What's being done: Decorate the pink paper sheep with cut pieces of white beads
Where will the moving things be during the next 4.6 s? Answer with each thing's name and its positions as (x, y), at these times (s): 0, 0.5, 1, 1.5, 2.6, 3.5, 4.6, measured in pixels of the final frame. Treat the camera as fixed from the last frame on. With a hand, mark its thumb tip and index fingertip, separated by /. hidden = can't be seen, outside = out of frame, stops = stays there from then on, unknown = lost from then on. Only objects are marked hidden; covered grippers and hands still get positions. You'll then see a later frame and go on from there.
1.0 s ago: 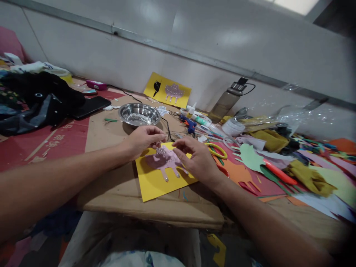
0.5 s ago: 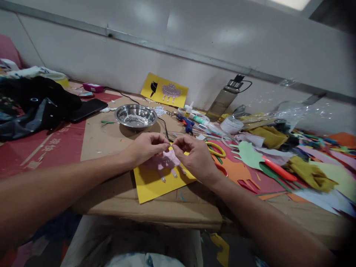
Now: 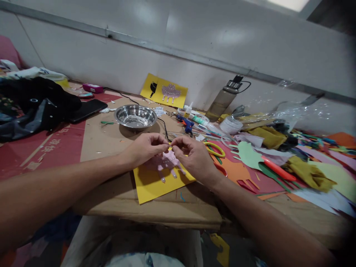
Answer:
red-handled scissors: (217, 166) (217, 166) (217, 166) (195, 150) (188, 139) (180, 148) (193, 147)
string of white beads: (170, 145) (173, 144) (170, 147) (161, 135) (159, 126) (157, 133) (159, 134)
left hand: (171, 147)/(168, 150) (173, 144)/(171, 149) (172, 148)/(167, 152) (164, 135)/(159, 139) (156, 124)/(155, 126) (160, 131)/(158, 129) (159, 131)/(158, 135)
right hand: (174, 148)/(171, 149) (175, 144)/(176, 146) (171, 147)/(172, 149) (202, 157)/(199, 146) (185, 150)/(175, 132) (168, 155)/(167, 141) (190, 150)/(186, 141)

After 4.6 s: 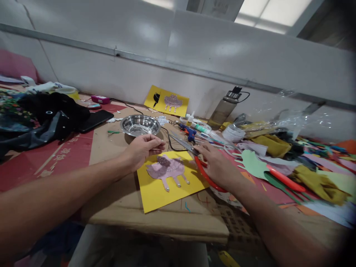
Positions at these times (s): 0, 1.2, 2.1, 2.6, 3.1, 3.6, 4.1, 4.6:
right hand: (194, 159)/(190, 149) (189, 146)/(187, 148) (169, 167)/(165, 170) (166, 173)/(162, 175) (169, 171)/(163, 173) (168, 174)/(165, 178) (197, 147)/(195, 147) (210, 168)/(203, 152)

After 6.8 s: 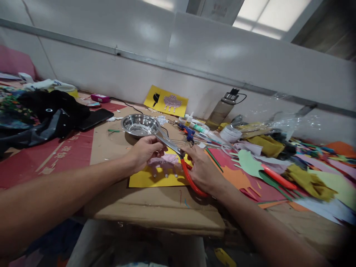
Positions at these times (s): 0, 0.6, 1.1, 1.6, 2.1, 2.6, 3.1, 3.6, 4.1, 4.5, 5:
red-handled scissors: (183, 159) (195, 154) (194, 159) stops
string of white beads: (164, 147) (163, 143) (164, 142) (158, 133) (155, 131) (155, 129) (153, 128) (156, 131) (162, 139) (165, 144) (169, 145)
left hand: (167, 144)/(165, 146) (165, 142)/(162, 146) (165, 142)/(162, 144) (159, 132)/(157, 135) (155, 130)/(154, 133) (156, 129)/(154, 132) (154, 128)/(153, 131) (157, 130)/(155, 134) (163, 138)/(162, 142) (167, 145)/(165, 150) (170, 144)/(170, 147)
right hand: (176, 163)/(177, 153) (194, 158)/(194, 147) (199, 149)/(196, 144) (187, 146)/(185, 148) (165, 154)/(163, 156) (159, 160)/(154, 161) (157, 161)/(152, 165) (158, 163)/(152, 164) (166, 146)/(165, 143) (169, 145)/(165, 147) (171, 143)/(171, 145)

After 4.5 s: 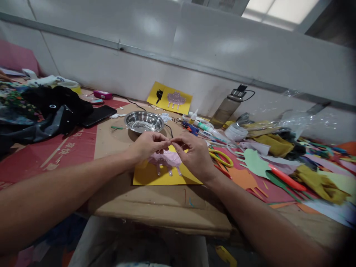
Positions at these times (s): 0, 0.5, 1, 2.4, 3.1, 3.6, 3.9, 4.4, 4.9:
red-handled scissors: (216, 164) (216, 164) (216, 164) (216, 164) (204, 155) (212, 145) (183, 146) (183, 151) (183, 151)
string of white beads: (170, 142) (174, 142) (174, 143) (173, 142) (167, 137) (164, 133) (162, 132) (164, 139) (165, 139)
left hand: (172, 143)/(169, 148) (175, 141)/(175, 145) (175, 143)/(172, 146) (174, 145)/(171, 147) (168, 137)/(165, 139) (166, 133)/(163, 135) (164, 132)/(162, 133) (169, 136)/(166, 135) (168, 137)/(166, 138)
right hand: (174, 143)/(170, 145) (176, 140)/(176, 142) (177, 143)/(175, 144) (175, 145)/(174, 146) (211, 161)/(206, 153) (209, 154)/(206, 136) (183, 155)/(177, 136) (175, 157)/(176, 142) (175, 158)/(175, 145)

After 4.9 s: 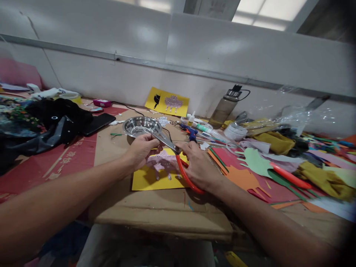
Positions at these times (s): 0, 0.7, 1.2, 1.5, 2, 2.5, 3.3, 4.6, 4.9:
red-handled scissors: (178, 155) (202, 155) (198, 162) stops
string of white beads: (161, 144) (163, 142) (163, 142) (161, 139) (157, 135) (154, 131) (154, 130) (166, 145) (167, 146)
left hand: (164, 142)/(162, 142) (165, 142)/(161, 145) (164, 142)/(161, 144) (163, 139)/(160, 141) (158, 134)/(157, 136) (155, 130)/(154, 133) (155, 130)/(153, 132) (166, 146)/(166, 148) (168, 147)/(167, 150)
right hand: (172, 161)/(172, 148) (200, 159)/(200, 148) (196, 150)/(192, 148) (191, 148)/(189, 149) (181, 148)/(178, 150) (161, 162)/(155, 162) (160, 162)/(155, 167) (167, 146)/(167, 147) (168, 146)/(170, 148)

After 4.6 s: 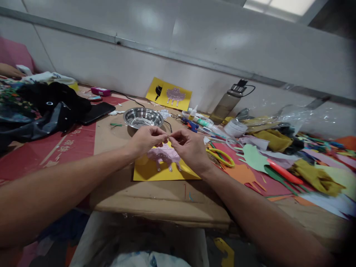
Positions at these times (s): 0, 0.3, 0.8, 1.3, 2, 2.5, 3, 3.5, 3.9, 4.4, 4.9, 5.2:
left hand: (168, 138)/(168, 140) (170, 139)/(169, 142) (170, 139)/(169, 142) (160, 119)/(159, 124) (159, 123)/(159, 126) (158, 121)/(157, 125) (157, 119)/(156, 125) (138, 96)/(137, 113) (132, 115)/(125, 111) (129, 118)/(126, 115) (131, 116)/(128, 115) (131, 116)/(129, 115)
right hand: (169, 138)/(169, 139) (170, 138)/(172, 140) (169, 138)/(170, 139) (162, 152)/(156, 151) (154, 153)/(155, 154) (160, 151)/(155, 154) (158, 152)/(154, 156) (182, 135)/(174, 136) (182, 138)/(175, 140) (181, 141)/(174, 143) (177, 131)/(173, 132) (160, 115)/(156, 115)

